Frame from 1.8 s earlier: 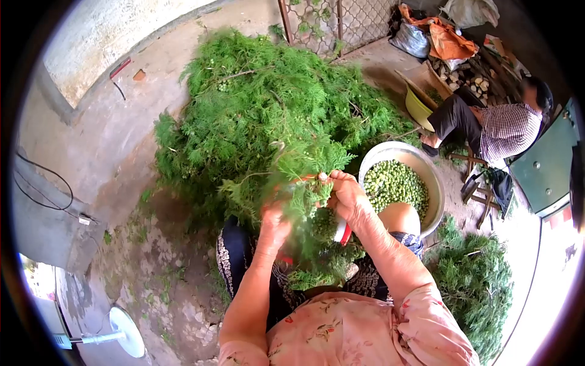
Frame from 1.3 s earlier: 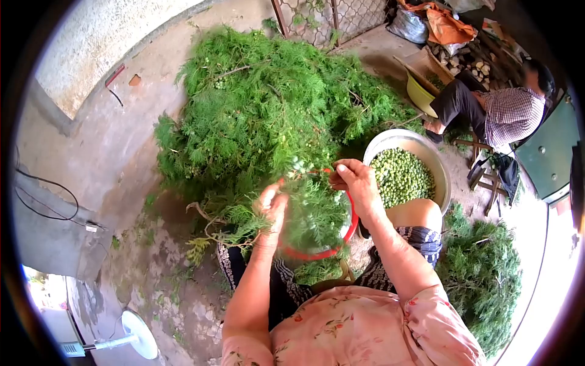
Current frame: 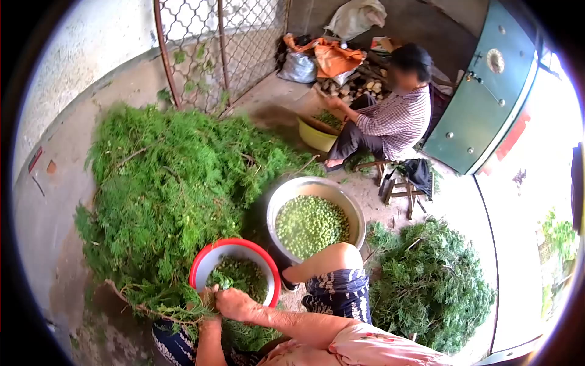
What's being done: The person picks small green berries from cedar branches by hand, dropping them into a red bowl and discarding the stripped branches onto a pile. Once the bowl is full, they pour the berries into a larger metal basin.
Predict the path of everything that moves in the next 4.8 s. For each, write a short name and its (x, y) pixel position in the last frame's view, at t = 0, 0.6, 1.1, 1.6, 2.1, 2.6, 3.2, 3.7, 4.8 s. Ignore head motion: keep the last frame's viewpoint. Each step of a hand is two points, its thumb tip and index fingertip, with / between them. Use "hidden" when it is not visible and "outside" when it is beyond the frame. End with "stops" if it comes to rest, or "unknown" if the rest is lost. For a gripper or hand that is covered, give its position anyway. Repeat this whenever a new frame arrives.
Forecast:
leafy cedar branch: (178, 307) (184, 305) (192, 303) (193, 301) (191, 304) (182, 304) (188, 303) (182, 304) (188, 311)
left hand: (216, 291)/(212, 293) (214, 281)/(213, 285) (224, 283)/(223, 275) (197, 289)/(195, 285) (196, 293)/(198, 295) (195, 290)/(198, 293) (190, 286)/(193, 286) (186, 288)/(187, 291) (217, 298)/(218, 303)
right hand: (224, 306)/(226, 304) (219, 302)/(222, 310) (224, 311)/(229, 316) (242, 283)/(242, 287) (230, 283)/(228, 275) (219, 306)/(214, 301) (225, 327)/(224, 325) (241, 286)/(242, 273) (212, 287)/(219, 286)

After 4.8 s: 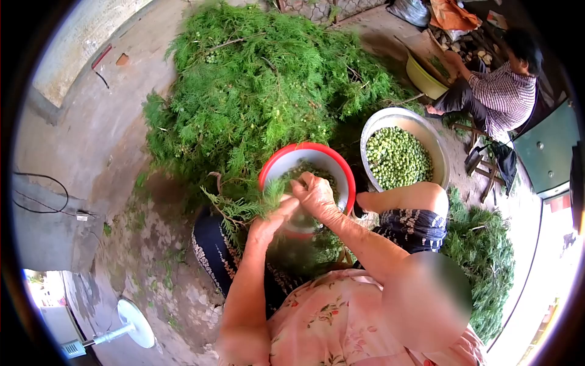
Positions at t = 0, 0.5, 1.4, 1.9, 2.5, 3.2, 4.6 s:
leafy cedar branch: (256, 205) (263, 221) (267, 225) (274, 226) (268, 230) (267, 224) (272, 214)
left hand: (297, 197)/(295, 203) (306, 210)/(304, 210) (303, 215)/(302, 217) (312, 216)/(311, 219) (300, 222)/(297, 220) (310, 216)/(312, 217) (285, 210)/(278, 211)
right hand: (293, 184)/(300, 185) (304, 181)/(308, 185) (303, 194)/(306, 193) (307, 189)/(311, 189) (321, 167)/(322, 167) (300, 205)/(296, 202) (337, 155)/(333, 152)

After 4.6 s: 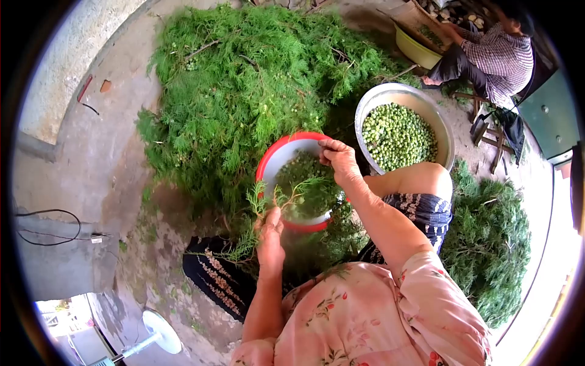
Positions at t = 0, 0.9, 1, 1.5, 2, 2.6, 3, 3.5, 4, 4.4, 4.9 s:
leafy cedar branch: (263, 215) (278, 207) (280, 209) (269, 208) (260, 201) (264, 192) (239, 173) (279, 77) (269, 108) (269, 98) (276, 72)
left hand: (275, 210)/(270, 211) (297, 200)/(298, 198) (303, 200)/(302, 198) (284, 204)/(285, 208) (264, 200)/(266, 205) (276, 183)/(277, 190) (275, 153)/(272, 155) (308, 85)/(304, 67) (355, 101)/(368, 92) (253, 86)/(264, 82) (264, 96)/(266, 96)
right hand: (325, 144)/(320, 142) (304, 170)/(303, 178) (300, 172)/(307, 180) (337, 153)/(342, 165) (320, 159)/(319, 157) (316, 136)/(317, 129) (297, 203)/(290, 178) (283, 135)/(284, 130) (277, 131)/(283, 126) (286, 108)/(294, 111) (293, 97)/(299, 98)

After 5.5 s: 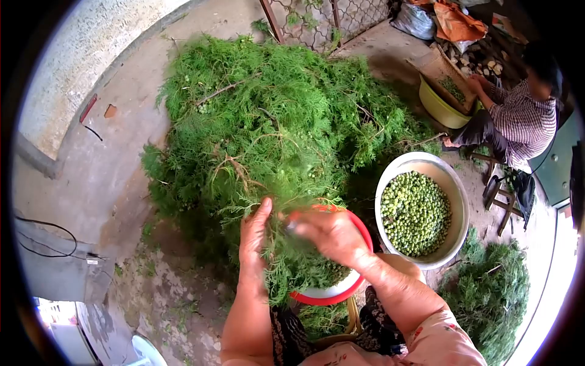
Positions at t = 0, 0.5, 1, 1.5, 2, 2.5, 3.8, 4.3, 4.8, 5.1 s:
leafy cedar branch: (270, 188) (270, 187) (269, 188) (275, 187) (258, 185) (261, 187) (276, 184) (277, 187) (253, 199) (245, 205)
left hand: (266, 198)/(273, 201) (267, 197)/(276, 195) (258, 191)/(269, 200) (265, 192)/(269, 196) (253, 190)/(250, 196) (255, 194)/(254, 197) (288, 212)/(273, 198) (275, 202)/(273, 200) (236, 197)/(233, 196) (219, 201)/(232, 196)
right hand: (303, 227)/(304, 220) (290, 223)/(290, 220) (308, 217)/(305, 212) (296, 224)/(296, 209) (292, 245)/(302, 246) (316, 270)/(328, 268) (304, 207)/(309, 208) (284, 248)/(292, 250) (305, 281)/(316, 279) (322, 267)/(323, 261)

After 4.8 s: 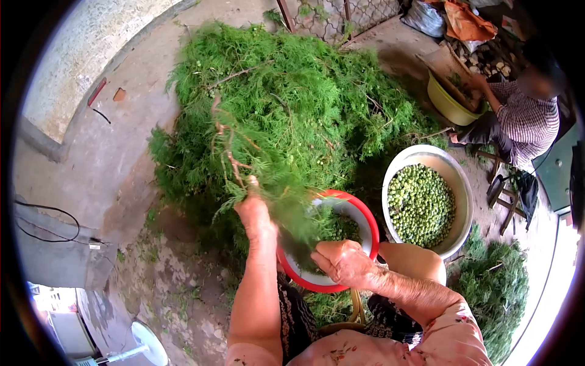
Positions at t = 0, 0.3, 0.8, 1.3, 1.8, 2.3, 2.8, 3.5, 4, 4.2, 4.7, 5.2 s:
leafy cedar branch: (265, 178) (257, 184) (268, 183) (269, 174) (263, 176) (260, 175) (258, 183) (258, 185) (251, 188) (237, 195) (259, 187) (267, 189)
left hand: (249, 175)/(245, 176) (232, 178)/(244, 175) (253, 178)/(251, 171) (268, 182)/(260, 174) (270, 178)/(262, 174) (262, 175)/(259, 179) (237, 183)/(246, 184) (237, 182)/(243, 180) (229, 182)/(235, 181) (214, 185)/(223, 184) (239, 178)/(247, 177) (253, 181)/(259, 180)
right hand: (315, 260)/(327, 260) (332, 249)/(332, 242) (349, 193)/(347, 184) (335, 195)/(344, 168) (311, 222)/(312, 199) (304, 226)/(307, 223) (305, 249)/(310, 260) (325, 207)/(323, 191) (319, 243)/(324, 241) (331, 254)/(328, 241) (313, 225)/(303, 203) (313, 245)/(315, 243)

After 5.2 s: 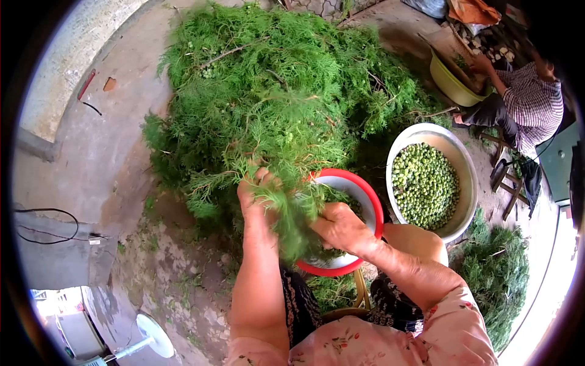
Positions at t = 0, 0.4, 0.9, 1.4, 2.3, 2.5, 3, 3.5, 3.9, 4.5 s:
leafy cedar branch: (265, 169) (254, 165) (260, 161) (289, 166) (310, 165) (313, 168) (295, 161) (294, 162) (281, 166) (271, 165)
left hand: (249, 161)/(256, 159) (224, 162)/(233, 164) (251, 162)/(260, 158) (301, 178)/(299, 176) (322, 193)/(312, 175) (326, 189)/(309, 187) (303, 171)/(286, 171) (307, 172)/(294, 171) (288, 174)/(283, 169) (271, 168)/(268, 174)
right hand: (316, 229)/(318, 226) (337, 241)/(336, 232) (319, 202)/(320, 178) (335, 185)/(336, 181) (330, 187)/(326, 173) (336, 166)/(331, 154) (339, 167)/(335, 163) (320, 181)/(330, 176) (348, 152)/(351, 157) (330, 194)/(326, 186)

